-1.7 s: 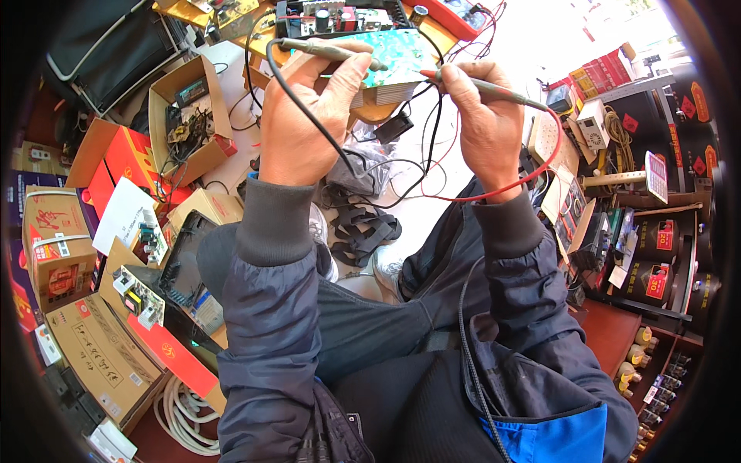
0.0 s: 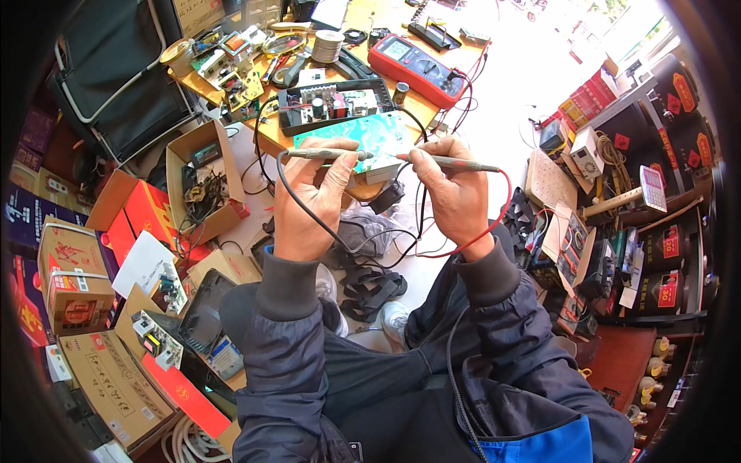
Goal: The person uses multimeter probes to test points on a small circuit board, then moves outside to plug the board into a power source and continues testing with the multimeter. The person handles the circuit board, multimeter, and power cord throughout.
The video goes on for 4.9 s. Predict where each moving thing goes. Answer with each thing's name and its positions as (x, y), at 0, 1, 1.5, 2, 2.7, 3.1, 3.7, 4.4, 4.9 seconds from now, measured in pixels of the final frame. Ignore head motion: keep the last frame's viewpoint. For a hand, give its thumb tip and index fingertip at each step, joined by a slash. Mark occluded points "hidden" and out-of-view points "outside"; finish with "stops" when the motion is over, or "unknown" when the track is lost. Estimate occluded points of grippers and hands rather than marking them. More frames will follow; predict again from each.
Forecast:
grey multimeter probe with black lead: (329, 154) (328, 156) (322, 155) (298, 153) (439, 240) (458, 225) (469, 180) hidden hidden
grey multimeter probe with red lead: (449, 162) (444, 162) (450, 163) (471, 166) (480, 236) (478, 237) (473, 182) hidden hidden
left hand: (350, 156)/(354, 151) (352, 155)/(354, 151) (343, 157)/(347, 150) (314, 148)/(324, 137) (438, 251)/(455, 215) (444, 253)/(466, 215) (323, 194)/(288, 134) (336, 189)/(307, 127) (337, 185)/(305, 127)
right hand: (413, 155)/(418, 156) (411, 158)/(417, 156) (417, 154)/(418, 151) (448, 155)/(449, 148) (456, 242)/(465, 210) (455, 242)/(466, 211) (468, 191)/(468, 168) (444, 186)/(446, 170) (404, 186)/(408, 127)

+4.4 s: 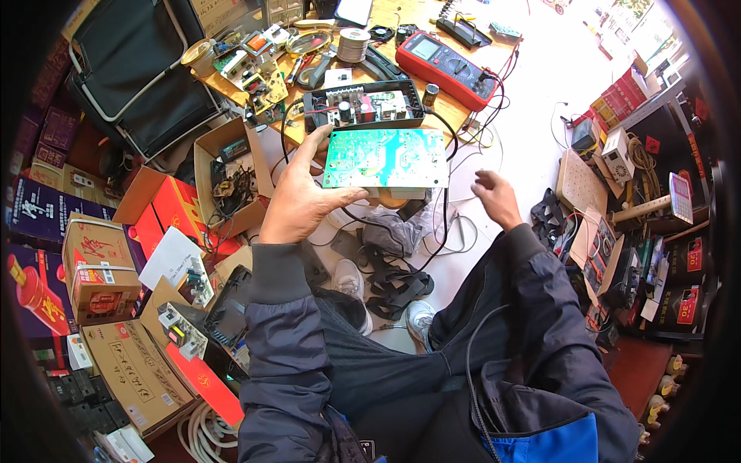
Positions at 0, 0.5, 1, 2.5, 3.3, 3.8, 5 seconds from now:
green circuit board with yellow transformer: (386, 160) (392, 160) (444, 215) (412, 267) hidden hidden hidden
black power cord with wall plug: (446, 208) (446, 208) (452, 273) (415, 220) (402, 200) (599, 182) hidden
black cord with rectangular socket connector: (359, 218) (359, 218) hidden (359, 301) (250, 332) (562, 207) hidden
left hand: (364, 194)/(335, 130) (365, 191)/(332, 130) (397, 237)/(360, 141) (252, 265)/(369, 201) unknown
right hand: (475, 188)/(478, 171) (433, 194)/(438, 130) (489, 253)/(506, 160) (410, 288)/(406, 250) (399, 317)/(387, 305) (551, 231)/(514, 238) unknown

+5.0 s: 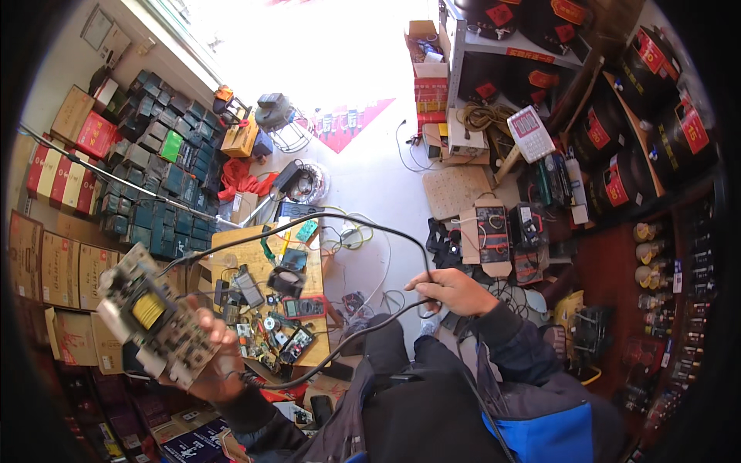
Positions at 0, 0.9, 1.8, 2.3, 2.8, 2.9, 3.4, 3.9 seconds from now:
green circuit board with yellow transformer: (159, 316) (268, 98) (264, 36) (274, 29) (292, 34) (294, 34) hidden hidden
black power cord with wall plug: (347, 218) (352, 24) outside outside outside outside outside outside
black cord with rectangular socket connector: (347, 341) (342, 60) (325, 10) outside outside outside outside outside
left hand: (159, 376)/(187, 292) (248, 108)/(277, 95) (251, 39)/(273, 35) (263, 32)/(278, 27) (281, 37)/(298, 31) (283, 37)/(300, 31) (289, 1)/(301, 5) outside
right hand: (419, 285)/(407, 289) (402, 27)/(399, 30) outside outside outside outside outside outside

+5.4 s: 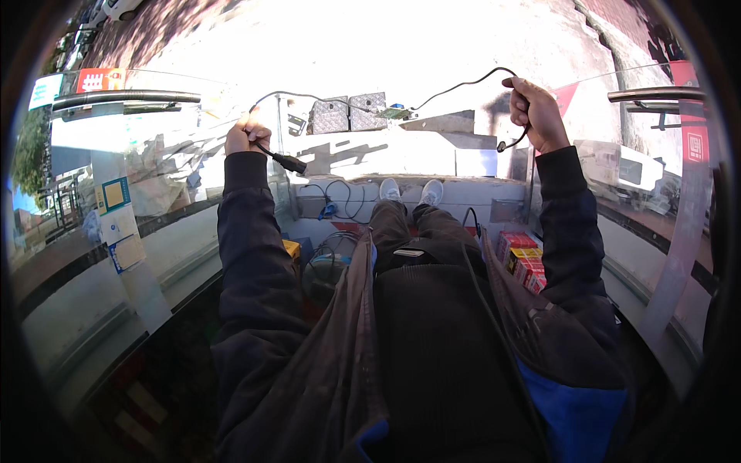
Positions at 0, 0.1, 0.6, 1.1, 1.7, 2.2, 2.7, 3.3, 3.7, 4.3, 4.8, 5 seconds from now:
green circuit board with yellow transformer: (396, 113) (390, 112) (346, 99) (304, 86) (311, 105) (318, 110) (326, 113) (319, 110) (322, 109) (320, 110) (318, 117) (319, 118)
black power cord with wall plug: (480, 79) (480, 76) (430, 47) (352, 51) (360, 95) (378, 94) (386, 74) (377, 83) (384, 86) (372, 96) (359, 93) (356, 91)
black cord with rectangular socket connector: (278, 93) (274, 88) (256, 78) (258, 106) (307, 152) (327, 149) (324, 147) (327, 147) (328, 144) (323, 141) (305, 140) (294, 138)
left hand: (248, 115)/(254, 112) (242, 111)/(240, 116) (239, 108)/(240, 116) (256, 123)/(256, 130) (307, 166)/(310, 161) (335, 168)/(340, 164) (328, 158)/(333, 154) (339, 159)/(344, 154) (339, 157)/(345, 152) (330, 149)/(334, 145) (315, 145)/(320, 143) (304, 146)/(310, 142)
right hand: (517, 80)/(504, 87) (517, 75)/(504, 81) (467, 44)/(459, 52) (371, 52)/(368, 59) (376, 98)/(377, 103) (398, 102)/(397, 103) (397, 85)/(395, 86) (397, 84)/(398, 87) (409, 80)/(410, 85) (395, 99)/(394, 103) (373, 101)/(373, 105) (371, 104)/(371, 106)

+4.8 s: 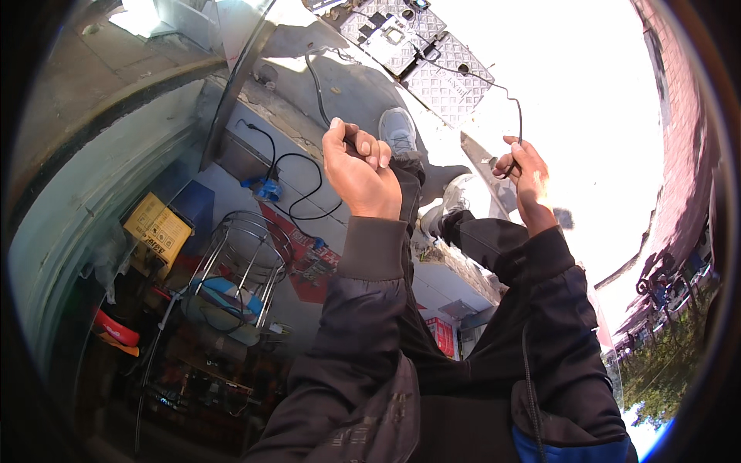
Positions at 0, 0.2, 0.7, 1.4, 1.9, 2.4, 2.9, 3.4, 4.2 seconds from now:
black power cord with wall plug: (509, 95) (498, 70) (472, 48) (481, 45) (498, 57) (493, 53) (477, 48) (483, 77) (486, 64)
black cord with rectangular socket connector: (317, 87) (293, 61) (313, 68) (346, 105) (347, 101) (336, 99) (336, 93) (447, 84) (421, 105)
left hand: (332, 125)/(350, 135) (304, 111)/(327, 118) (285, 104)/(300, 122) (322, 149)/(325, 190) (323, 144)/(330, 189) (310, 148)/(324, 185) (305, 140)/(328, 163) (459, 189)/(460, 172) (439, 180)/(434, 155)
right hand: (517, 145)/(503, 139) (496, 121)/(487, 115) (440, 82)/(438, 87) (464, 71)/(458, 71) (477, 91)/(472, 90) (473, 89)/(467, 90) (467, 77)/(458, 77) (465, 108)/(443, 103) (444, 139)/(454, 143)

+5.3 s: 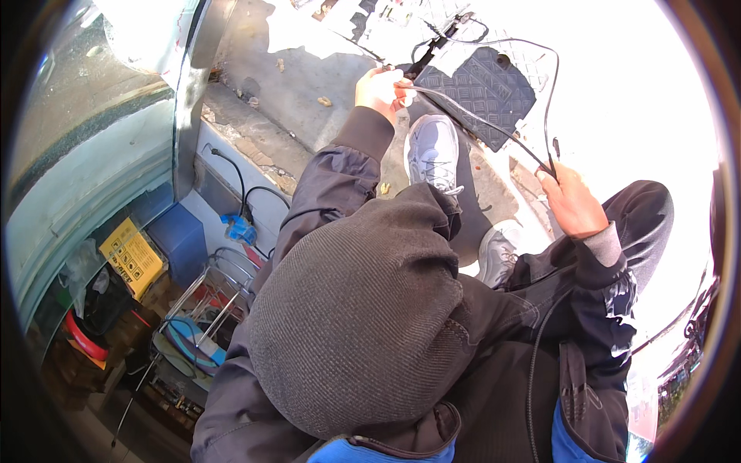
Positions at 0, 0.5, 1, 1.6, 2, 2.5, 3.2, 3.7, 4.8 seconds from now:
green circuit board with yellow transformer: (394, 25) (394, 25) (394, 25) (394, 25) (394, 25) (394, 25) (402, 24) (410, 28) (414, 38)
black power cord with wall plug: (556, 60) (557, 54) (554, 62) (556, 82) (552, 84) (555, 89) (594, 45) (548, 70) (548, 70)
black cord with rectangular socket connector: (480, 119) (474, 126) (466, 136) (445, 162) (443, 162) (441, 157) (464, 142) (455, 156) (433, 142)
left hand: (396, 74)/(397, 73) (398, 90)/(399, 88) (392, 96)/(392, 94) (381, 97)/(379, 98) (383, 100)/(379, 101) (385, 89)/(372, 88) (412, 74)/(409, 73) (409, 90)/(402, 84) (396, 38)/(384, 34)
right hand: (543, 173)/(544, 176) (542, 168)/(547, 167) (529, 170)/(539, 173) (530, 178)/(548, 189) (522, 176)/(543, 191) (540, 145)/(556, 136) (590, 56)/(580, 48) (552, 113)/(578, 95) (483, 195)/(487, 186)

